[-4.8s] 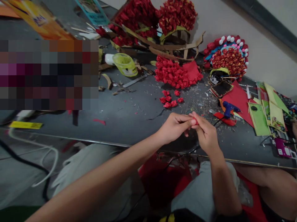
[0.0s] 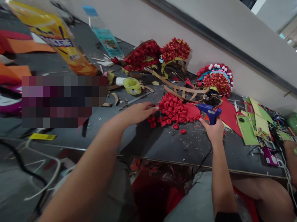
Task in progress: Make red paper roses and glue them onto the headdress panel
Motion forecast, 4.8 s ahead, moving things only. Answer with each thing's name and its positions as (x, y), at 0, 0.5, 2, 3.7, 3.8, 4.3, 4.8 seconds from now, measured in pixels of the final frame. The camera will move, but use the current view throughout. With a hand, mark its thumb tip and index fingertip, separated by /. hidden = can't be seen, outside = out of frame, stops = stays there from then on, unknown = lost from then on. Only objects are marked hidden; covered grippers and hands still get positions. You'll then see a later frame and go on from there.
blue hot glue gun: (210, 113) (202, 106) (199, 107) (225, 117) (223, 117) stops
red paper rose: (152, 120) (147, 118) (150, 122) (163, 109) (166, 110) (179, 118) (191, 113)
left hand: (160, 108)/(156, 111) (152, 121)/(151, 121) (155, 120)/(153, 121) (163, 110)/(165, 109) (165, 111)/(167, 109) (179, 121)/(177, 119) (165, 106)/(166, 108)
right hand: (202, 118)/(208, 117) (200, 114)/(204, 109) (199, 114)/(201, 107) (227, 119)/(227, 121) (227, 118)/(229, 119) (179, 124)/(178, 118) (191, 113)/(191, 111)

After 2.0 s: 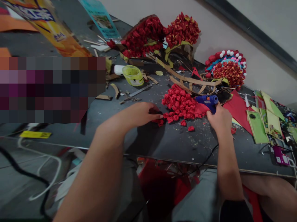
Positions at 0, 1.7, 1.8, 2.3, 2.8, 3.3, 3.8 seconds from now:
blue hot glue gun: (209, 102) (236, 113) (234, 114) stops
red paper rose: (156, 117) (172, 105) (175, 106) (190, 116) (203, 110) (197, 99) (194, 99)
left hand: (161, 115)/(159, 116) (172, 106)/(173, 105) (175, 108)/(176, 105) (190, 119)/(187, 116) (174, 101)/(175, 103) (177, 101)/(166, 90) (181, 103)/(171, 93)
right hand: (209, 110)/(211, 102) (239, 117)/(238, 118) (240, 116)/(241, 117) (190, 122)/(189, 116) (202, 109)/(202, 107) (197, 98)/(195, 97) (195, 98)/(194, 98)

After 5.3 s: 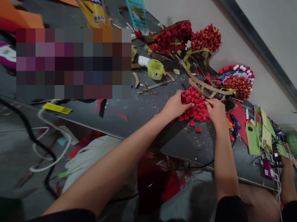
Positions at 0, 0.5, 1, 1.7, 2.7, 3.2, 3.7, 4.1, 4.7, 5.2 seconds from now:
blue hot glue gun: (236, 125) (236, 125) (236, 125) (236, 125) (236, 125) (232, 124) (228, 124) (219, 123) stops
left hand: (193, 104)/(186, 94) (192, 105)/(185, 94) (192, 105)/(185, 94) (191, 105)/(183, 95) (192, 105)/(184, 93) (191, 105)/(182, 93) (190, 104)/(182, 95) (186, 104)/(182, 97) stops

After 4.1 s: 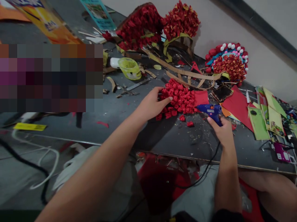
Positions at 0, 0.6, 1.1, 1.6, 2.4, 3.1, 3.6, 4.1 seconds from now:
blue hot glue gun: (211, 112) (210, 112) (209, 113) (210, 113) (233, 112) (230, 112) stops
red paper rose: (159, 117) (159, 117) (159, 117) (159, 117) (163, 116) (187, 113) (200, 108) (194, 107)
left hand: (171, 98)/(167, 91) (171, 98)/(166, 91) (171, 98)/(166, 91) (163, 95)/(156, 92) (164, 117)/(165, 115) (189, 111)/(184, 113) (161, 86)/(157, 84) (174, 98)/(168, 94)
right hand: (208, 118)/(212, 125) (207, 119)/(210, 125) (206, 119)/(210, 126) (212, 120)/(207, 122) (231, 116)/(235, 113) (186, 119)/(186, 113) (202, 105)/(201, 104) (194, 105)/(193, 107)

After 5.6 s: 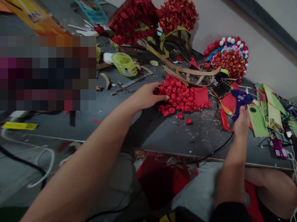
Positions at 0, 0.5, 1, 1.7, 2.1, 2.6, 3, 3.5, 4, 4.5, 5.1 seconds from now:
blue hot glue gun: hidden hidden (212, 105) (218, 103) (232, 106) (230, 108) (230, 108) (230, 108) (230, 108) (231, 105) (245, 104)
red paper rose: (188, 121) (188, 121) (188, 121) (188, 121) (188, 121) (188, 121) (201, 105) (197, 99) (195, 98) hidden hidden
left hand: (168, 96)/(165, 92) (169, 97)/(165, 95) (169, 97)/(165, 94) (169, 110)/(160, 112) (168, 117)/(164, 114) (170, 109)/(164, 112) (169, 87)/(165, 87) (171, 88)/(166, 93) (170, 88)/(166, 95) (172, 88)/(168, 91) (173, 89)/(169, 89)

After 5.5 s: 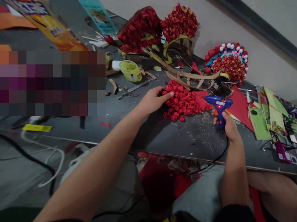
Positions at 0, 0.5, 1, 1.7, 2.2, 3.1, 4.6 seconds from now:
blue hot glue gun: (219, 107) (214, 107) (214, 106) (216, 107) (236, 110) (231, 111) (231, 111)
red paper rose: (182, 118) (182, 118) (182, 118) (182, 118) (182, 118) (197, 108) (197, 98)
right hand: (222, 112)/(212, 116) (216, 111)/(208, 116) (216, 111)/(208, 117) (217, 112)/(212, 115) (233, 113)/(238, 113) (196, 108)/(193, 105) (199, 99)/(193, 98)

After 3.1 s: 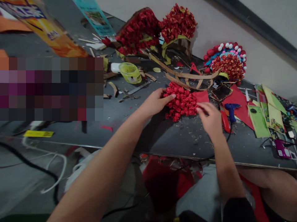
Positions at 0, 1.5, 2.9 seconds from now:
red paper rose: (198, 109) (197, 98) hidden
right hand: (197, 109)/(194, 106) (199, 99)/(194, 99) (235, 108)/(234, 109)

